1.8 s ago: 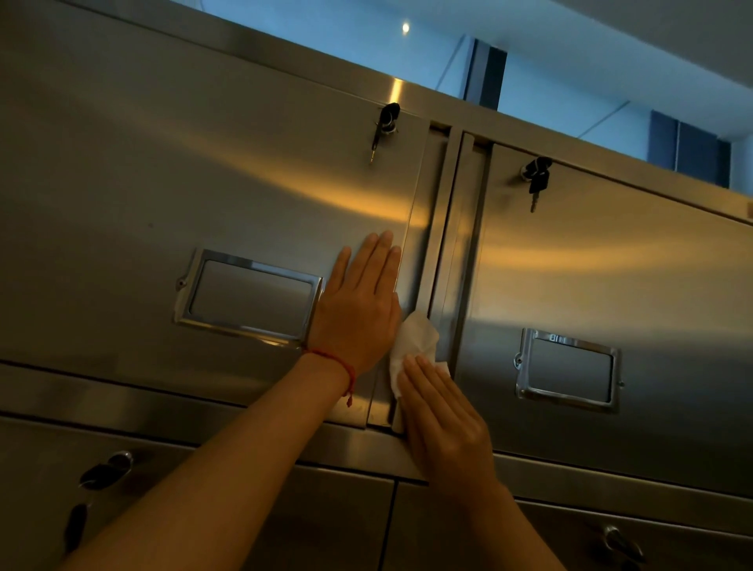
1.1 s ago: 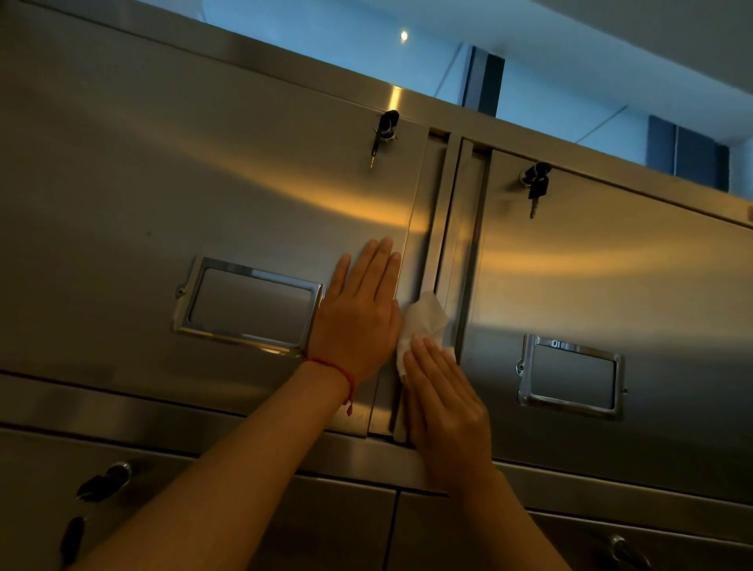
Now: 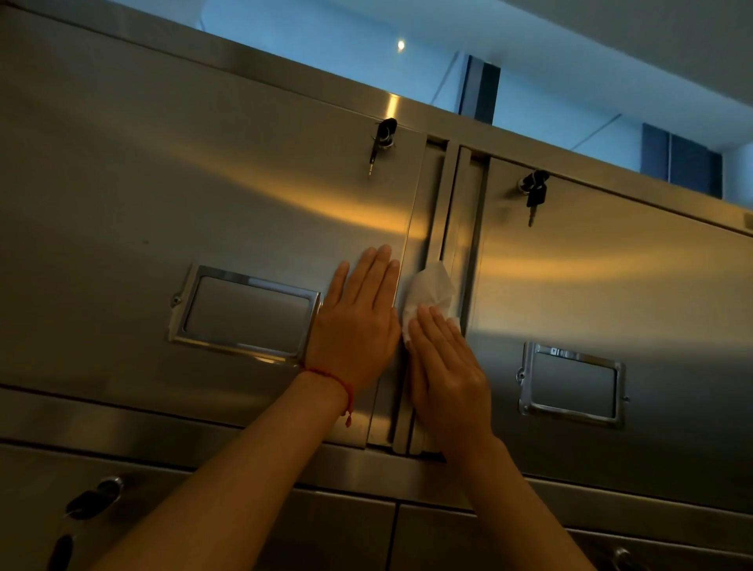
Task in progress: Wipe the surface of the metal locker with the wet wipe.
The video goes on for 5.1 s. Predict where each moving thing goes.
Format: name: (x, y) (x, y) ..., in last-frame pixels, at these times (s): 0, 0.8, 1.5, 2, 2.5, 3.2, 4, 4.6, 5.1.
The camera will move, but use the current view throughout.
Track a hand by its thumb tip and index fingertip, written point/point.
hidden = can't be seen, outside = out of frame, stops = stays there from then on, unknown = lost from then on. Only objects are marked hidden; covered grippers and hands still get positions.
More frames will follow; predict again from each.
white wet wipe: (429, 293) (436, 253) (438, 248) (439, 245) (440, 241) (445, 208) (446, 201) (447, 205) (453, 169)
right hand: (412, 346)/(416, 321) (419, 301)/(425, 278) (420, 295)/(426, 273) (419, 294)/(425, 270) (424, 289)/(427, 265) (425, 257)/(433, 233) (427, 252)/(435, 227) (426, 255)/(432, 232) (434, 209)/(439, 189)

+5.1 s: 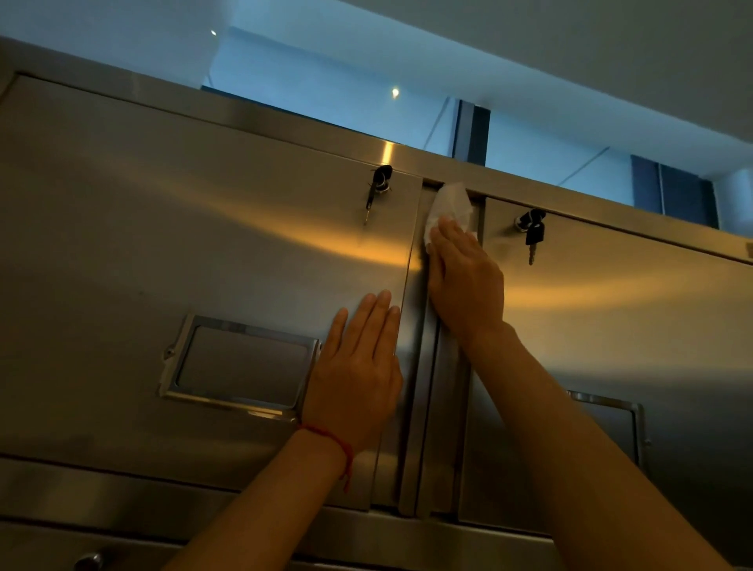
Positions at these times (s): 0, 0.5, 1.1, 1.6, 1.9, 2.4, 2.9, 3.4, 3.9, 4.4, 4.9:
white wet wipe: (449, 210) (442, 269) (432, 349) (424, 413) (422, 429) (428, 452) (465, 569) outside outside outside outside
left hand: (392, 348)/(388, 306) (394, 347)/(387, 306) (394, 348)/(387, 305) (391, 351)/(388, 304) (389, 368)/(388, 321) (373, 460)/(377, 396) outside/(393, 553) outside outside outside outside
right hand: (432, 249)/(436, 229) (421, 319)/(429, 296) (411, 408)/(415, 379) (401, 481)/(405, 444) (403, 494)/(404, 462) (408, 555)/(417, 499) outside outside outside outside outside

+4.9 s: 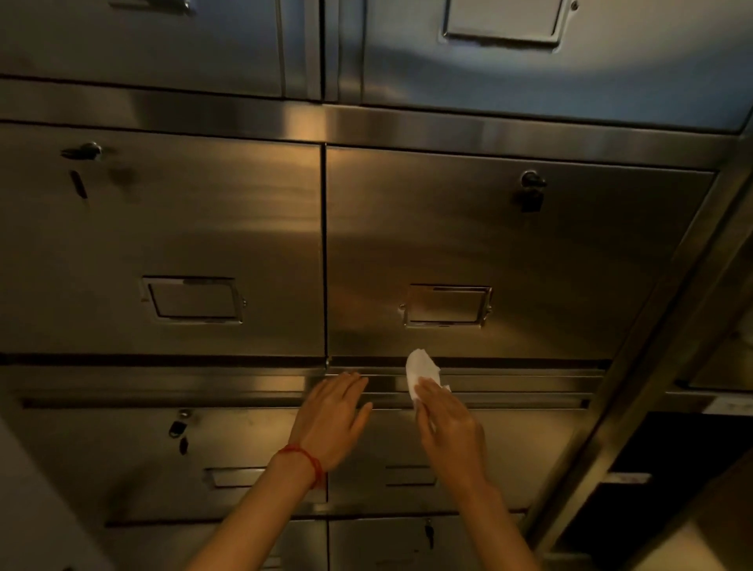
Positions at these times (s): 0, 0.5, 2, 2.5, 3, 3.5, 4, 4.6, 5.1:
white wet wipe: (422, 372) (391, 388) (351, 394) (362, 397) (351, 393) (341, 391) (344, 392) (345, 386) (349, 387)
left hand: (371, 397)/(368, 364) (337, 412)/(338, 378) (317, 430)/(317, 407) stops
right hand: (415, 419)/(417, 389) (377, 430)/(382, 404) (338, 418)/(341, 404) (347, 420)/(354, 404) (337, 416)/(342, 401) (329, 417)/(332, 401) (332, 414)/(336, 399) (346, 409)/(337, 395) (349, 411)/(340, 397)

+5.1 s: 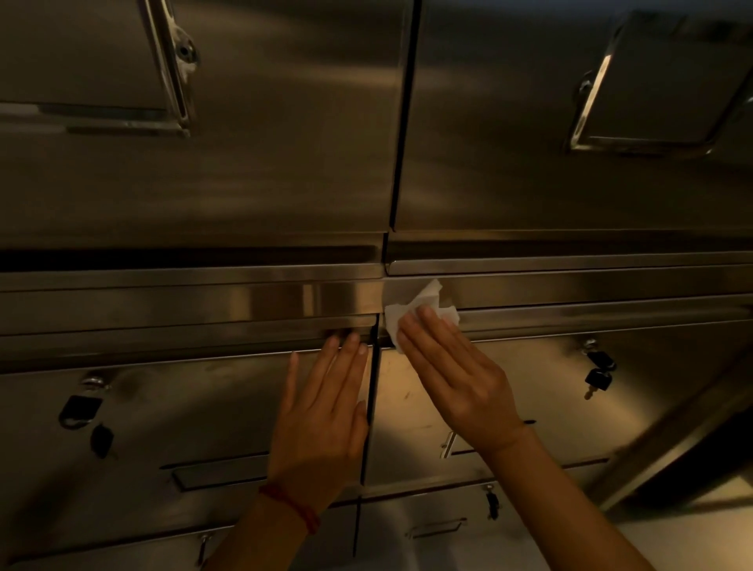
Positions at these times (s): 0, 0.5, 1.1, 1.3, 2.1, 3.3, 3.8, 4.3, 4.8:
white wet wipe: (416, 306) (409, 307) (440, 311) (432, 310) (460, 311) (483, 314) (468, 311) (480, 308) (495, 308)
left hand: (364, 385)/(356, 349) (365, 384)/(360, 345) (374, 412)/(367, 352) (394, 417)/(390, 358) (423, 403)/(413, 348) (408, 412)/(407, 350) (416, 401)/(414, 344) (419, 406)/(410, 349) (432, 408)/(420, 348)
right hand: (419, 348)/(404, 324) (421, 345)/(399, 325) (449, 348)/(429, 325) (441, 349)/(421, 327) (469, 345)/(453, 325) (483, 354)/(468, 330) (471, 351)/(456, 328) (487, 347)/(471, 324) (493, 349)/(483, 323)

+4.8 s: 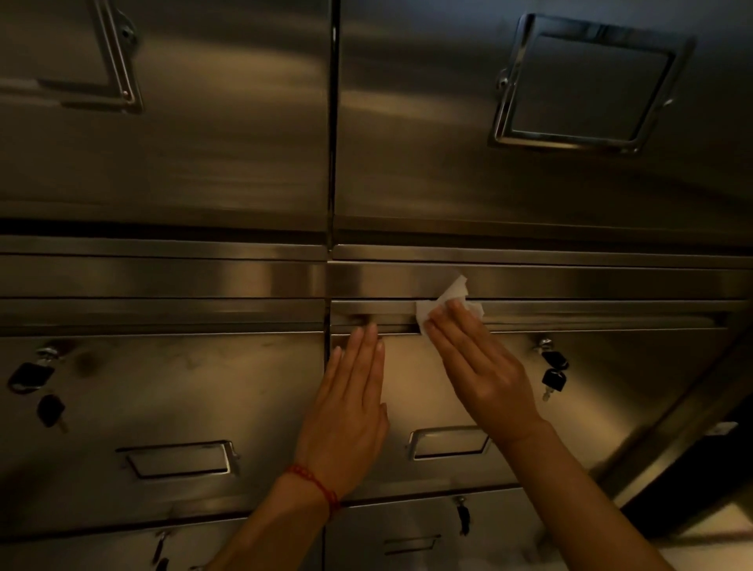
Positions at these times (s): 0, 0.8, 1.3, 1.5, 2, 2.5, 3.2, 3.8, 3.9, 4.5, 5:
white wet wipe: (446, 301) (455, 299) (457, 300) (457, 301) (472, 302) (461, 302) (476, 302) (454, 299) (466, 300) (511, 302) (506, 303)
right hand: (443, 342)/(433, 315) (455, 343)/(443, 315) (452, 342)/(444, 314) (457, 345)/(448, 315) (468, 344)/(460, 315) (459, 343)/(447, 316) (475, 342)/(461, 314) (458, 346)/(443, 316) (469, 348)/(453, 316) (507, 351)/(496, 319) (505, 348)/(492, 319)

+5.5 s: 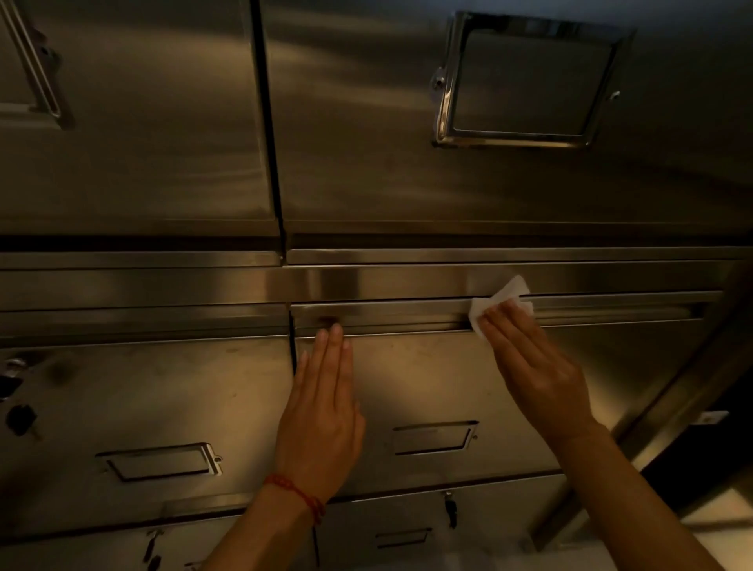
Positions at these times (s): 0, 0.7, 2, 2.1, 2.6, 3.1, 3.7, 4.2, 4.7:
white wet wipe: (500, 301) (515, 299) (511, 300) (519, 298) (545, 298) (540, 298) (579, 298) (572, 299) (580, 296)
left hand: (349, 397)/(340, 342) (367, 399)/(352, 340) (462, 388)/(457, 334) (468, 390)/(464, 333) (474, 388)/(479, 325) (471, 389)/(473, 330) stops
right hand: (501, 346)/(490, 315) (508, 343)/(499, 314) (518, 354)/(508, 317) (522, 349)/(516, 315) (542, 341)/(535, 313) (542, 347)/(532, 317) (574, 345)/(570, 313) (571, 345)/(564, 315) (585, 344)/(575, 312)

